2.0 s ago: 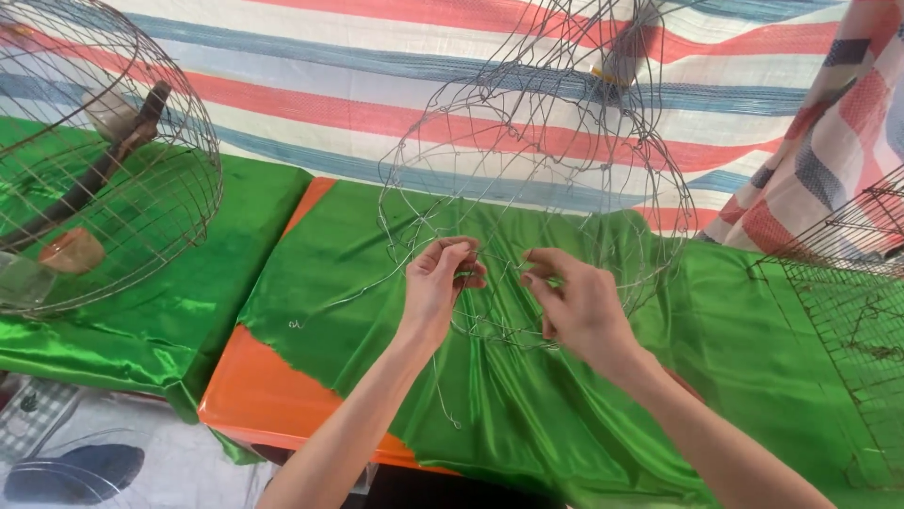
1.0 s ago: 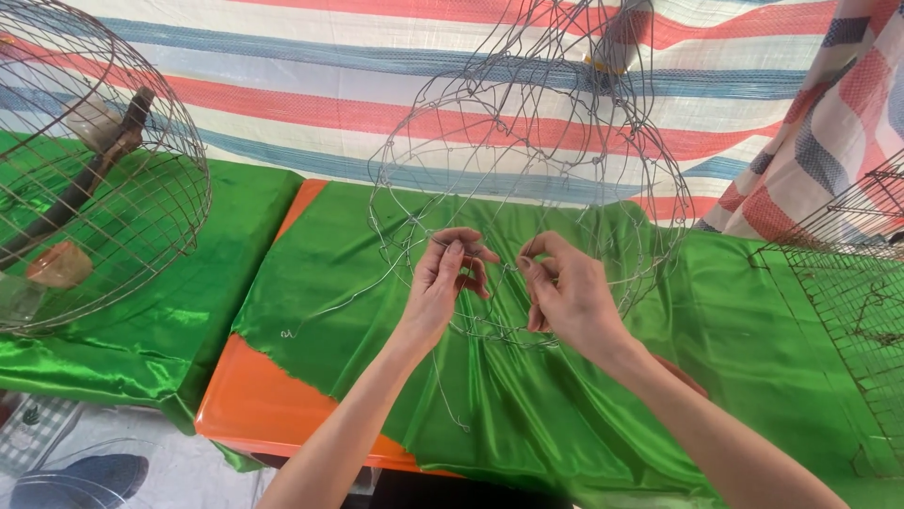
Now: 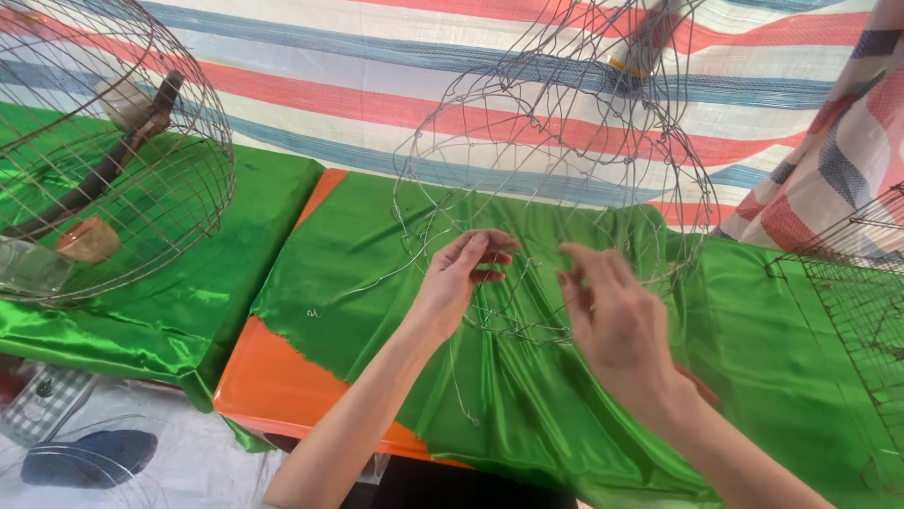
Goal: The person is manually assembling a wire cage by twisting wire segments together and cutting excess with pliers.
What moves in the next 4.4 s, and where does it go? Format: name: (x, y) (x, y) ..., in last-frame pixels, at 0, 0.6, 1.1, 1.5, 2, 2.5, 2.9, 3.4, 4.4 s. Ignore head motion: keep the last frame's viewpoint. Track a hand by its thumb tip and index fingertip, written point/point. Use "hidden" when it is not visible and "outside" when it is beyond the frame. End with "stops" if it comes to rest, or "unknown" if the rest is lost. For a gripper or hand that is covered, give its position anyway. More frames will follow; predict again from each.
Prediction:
left hand: (482, 235)/(503, 239) (488, 240)/(491, 234) (486, 241)/(489, 236) (488, 253)/(491, 239) (490, 249)/(496, 242) (491, 246)/(495, 244) (505, 244)/(501, 244) (499, 242)/(509, 243) (498, 237)/(506, 234)
right hand: (571, 284)/(567, 256) (515, 260)/(512, 252) (528, 283)/(514, 249) (517, 281)/(514, 246) (519, 279)/(512, 241) (537, 268)/(557, 234) (536, 257)/(536, 277) (545, 252)/(539, 282) (557, 263)/(551, 276)

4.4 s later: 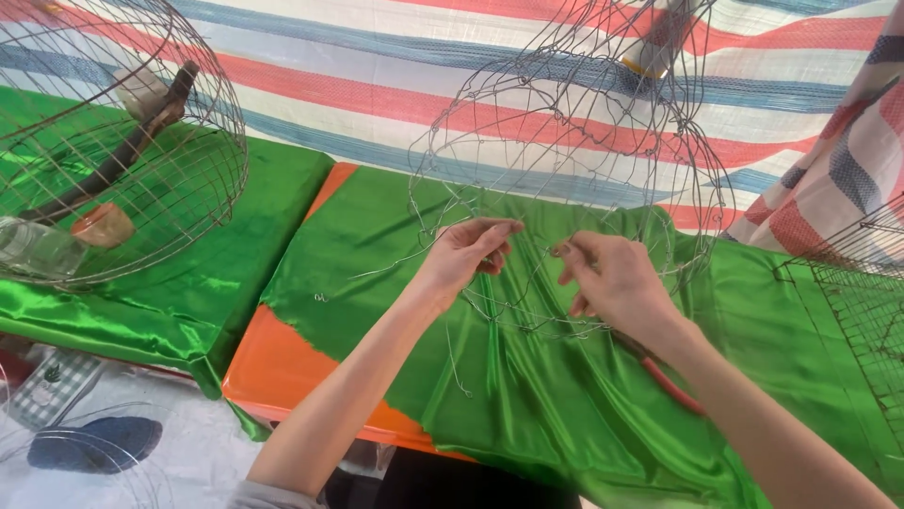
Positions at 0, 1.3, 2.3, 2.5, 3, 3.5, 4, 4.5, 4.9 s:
unfinished silver wire cage: (568, 177) (583, 200) (575, 179) stops
left hand: (508, 229)/(515, 227) (508, 236)/(511, 234) (508, 233)/(506, 236) (508, 232)/(506, 237) (507, 233)/(503, 233) (486, 289)/(501, 280) (473, 302)/(489, 288) (479, 304)/(493, 287) (480, 308)/(499, 292)
right hand: (566, 254)/(560, 268) (730, 235)/(714, 218) (528, 251)/(520, 235) (528, 246)/(519, 237) (525, 246)/(512, 236) stops

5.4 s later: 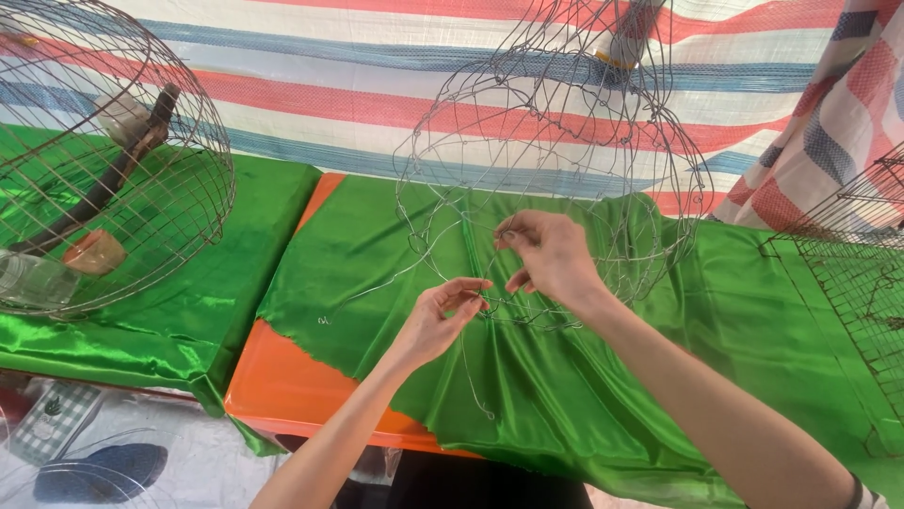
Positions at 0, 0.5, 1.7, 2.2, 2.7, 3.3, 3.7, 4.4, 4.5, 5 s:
left hand: (477, 304)/(491, 287) (504, 229)/(510, 241) (507, 228)/(503, 232) (505, 229)/(503, 231) (507, 227)/(505, 231) (507, 229)/(504, 235) stops
right hand: (515, 242)/(496, 237) (515, 239)/(498, 236) (715, 321)/(695, 306) (685, 325)/(663, 315) (671, 316)/(649, 314) (701, 274)/(697, 246) (733, 198)/(732, 195) (719, 134)/(698, 147) (714, 132)/(697, 142) (747, 134)/(735, 135)

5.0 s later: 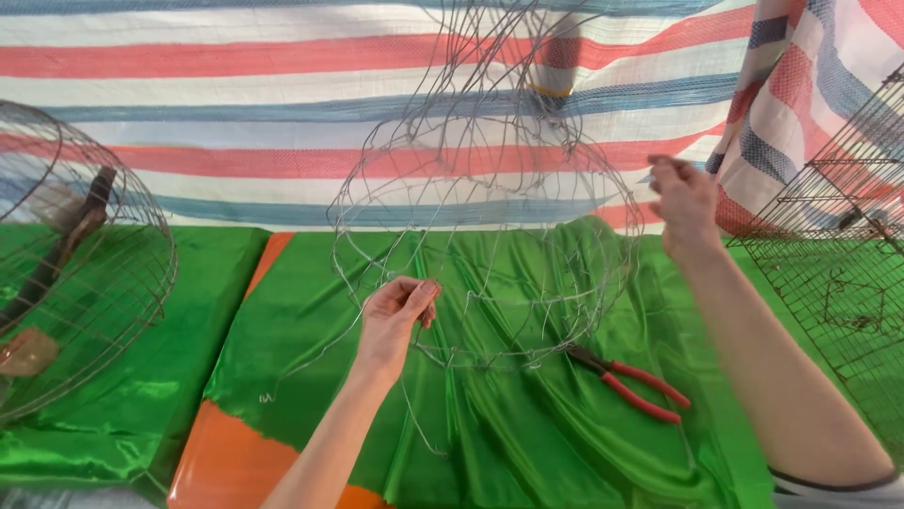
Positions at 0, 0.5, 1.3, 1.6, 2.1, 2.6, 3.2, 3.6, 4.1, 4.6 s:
unfinished silver wire cage: (487, 215) (478, 223) (485, 232) (482, 231) (479, 234) (476, 231) (465, 233) (455, 232) (452, 228) (456, 286)
left hand: (430, 286)/(433, 293) (428, 283)/(429, 287) (429, 285)/(428, 290) (432, 285)/(429, 288) (432, 286)/(430, 290) (431, 286)/(430, 291) (430, 287)/(430, 294) (425, 286)/(429, 294) (414, 276)/(419, 281) (399, 381)/(404, 381)
right hand: (662, 159)/(653, 159) (676, 229)/(667, 215) (659, 232)/(664, 221) (635, 243)/(641, 231) (626, 252)/(635, 231) (626, 257)/(632, 233) (560, 187)/(614, 134) (481, 186)/(505, 170) (485, 167)/(499, 159) (473, 296)/(495, 226)

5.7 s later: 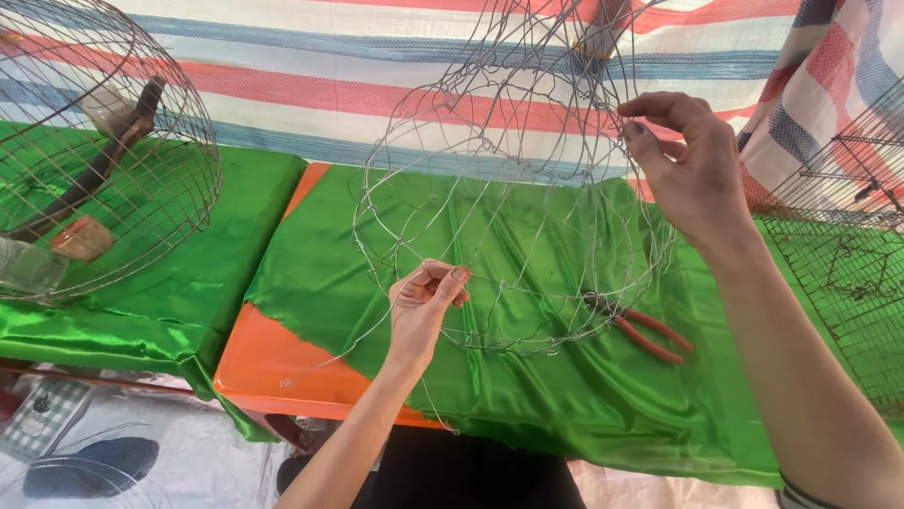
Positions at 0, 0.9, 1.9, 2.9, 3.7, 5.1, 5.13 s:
unfinished silver wire cage: (518, 195) (513, 193) (503, 193) (520, 183) (524, 189) (521, 150) (521, 150)
left hand: (464, 275)/(466, 277) (461, 272)/(466, 277) (463, 267)/(466, 274) (463, 275)/(469, 276) (464, 263)/(468, 268) (472, 206)/(476, 216) (471, 206)/(475, 215)
right hand: (627, 128)/(619, 112) (579, 126)/(594, 102) (556, 148)/(562, 129) (615, 49)/(630, 9) (624, 13)/outside (528, 221)/(517, 209) (526, 222)/(516, 211)

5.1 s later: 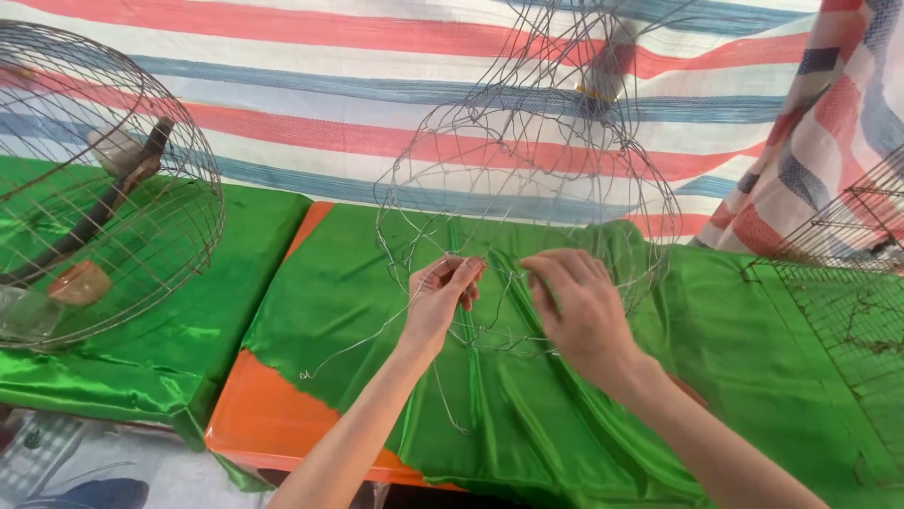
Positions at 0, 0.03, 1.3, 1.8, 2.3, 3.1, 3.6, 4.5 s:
left hand: (478, 262)/(481, 270) (477, 261)/(481, 270) (472, 275)/(481, 270) (474, 283)/(474, 285) (475, 282)/(478, 287) (453, 371)/(455, 327) (464, 350)/(491, 339) (511, 231)/(524, 229)
right hand: (537, 282)/(525, 268) (534, 283)/(523, 270) (492, 271)/(476, 261) (486, 271)/(471, 265) (485, 268)/(469, 269) stops

